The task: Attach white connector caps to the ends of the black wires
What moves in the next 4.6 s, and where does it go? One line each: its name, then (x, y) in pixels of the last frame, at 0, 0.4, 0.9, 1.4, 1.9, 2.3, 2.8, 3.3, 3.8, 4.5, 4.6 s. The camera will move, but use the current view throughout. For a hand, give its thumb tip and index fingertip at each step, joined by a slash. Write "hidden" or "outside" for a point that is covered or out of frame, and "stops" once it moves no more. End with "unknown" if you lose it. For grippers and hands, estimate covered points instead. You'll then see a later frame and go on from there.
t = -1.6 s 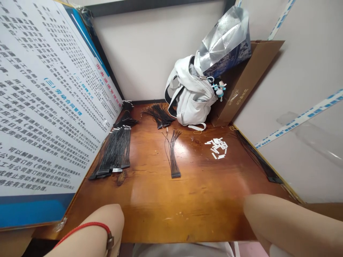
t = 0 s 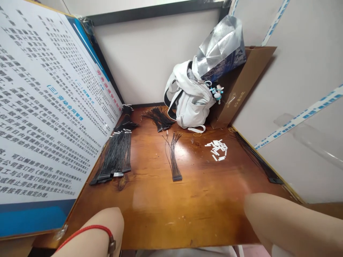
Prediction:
small white connector cap: (167, 132) (167, 132) (167, 132) (166, 131) (164, 130) (162, 129) (162, 129) (161, 128) (163, 128) stops

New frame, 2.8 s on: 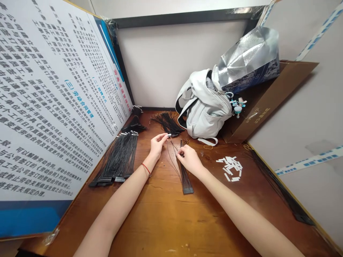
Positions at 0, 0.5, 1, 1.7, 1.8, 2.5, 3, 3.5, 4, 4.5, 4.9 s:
black wire harness with flat black connector: (183, 171) (184, 170) (183, 170) (185, 170) (185, 170) (185, 170) (183, 164) (183, 163) (183, 164) (185, 163) (187, 164)
small white connector cap: (169, 135) (168, 135) (170, 134) (171, 134) (172, 134) (174, 136) (165, 132) stops
left hand: (169, 136)/(168, 134) (168, 135)/(166, 132) (170, 136)/(169, 133) (171, 137)/(169, 134) (171, 137)/(170, 134) (174, 139)/(173, 136) (164, 133)/(163, 132) stops
right hand: (177, 154)/(177, 156) (174, 146)/(172, 146) (173, 138)/(174, 137) (171, 139)/(171, 141) (171, 139)/(171, 141) (173, 139)/(172, 141) (173, 154)/(172, 151) (183, 172)/(176, 163) (184, 173)/(175, 162) (178, 151)/(177, 153) (175, 148)/(176, 148)

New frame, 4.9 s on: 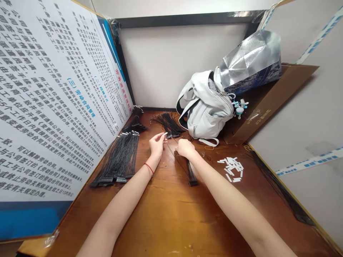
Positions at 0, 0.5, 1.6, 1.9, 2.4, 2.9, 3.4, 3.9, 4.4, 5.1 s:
small white connector cap: (166, 133) (168, 134) (171, 134) stops
left hand: (166, 133)/(165, 133) (168, 134)/(167, 133) (170, 136)/(169, 133) (171, 137)/(170, 133) (171, 137)/(171, 134) (172, 138)/(172, 135) stops
right hand: (176, 149)/(177, 148) (173, 138)/(173, 138) (171, 138)/(170, 139) (171, 138)/(170, 140) (172, 138)/(171, 140) stops

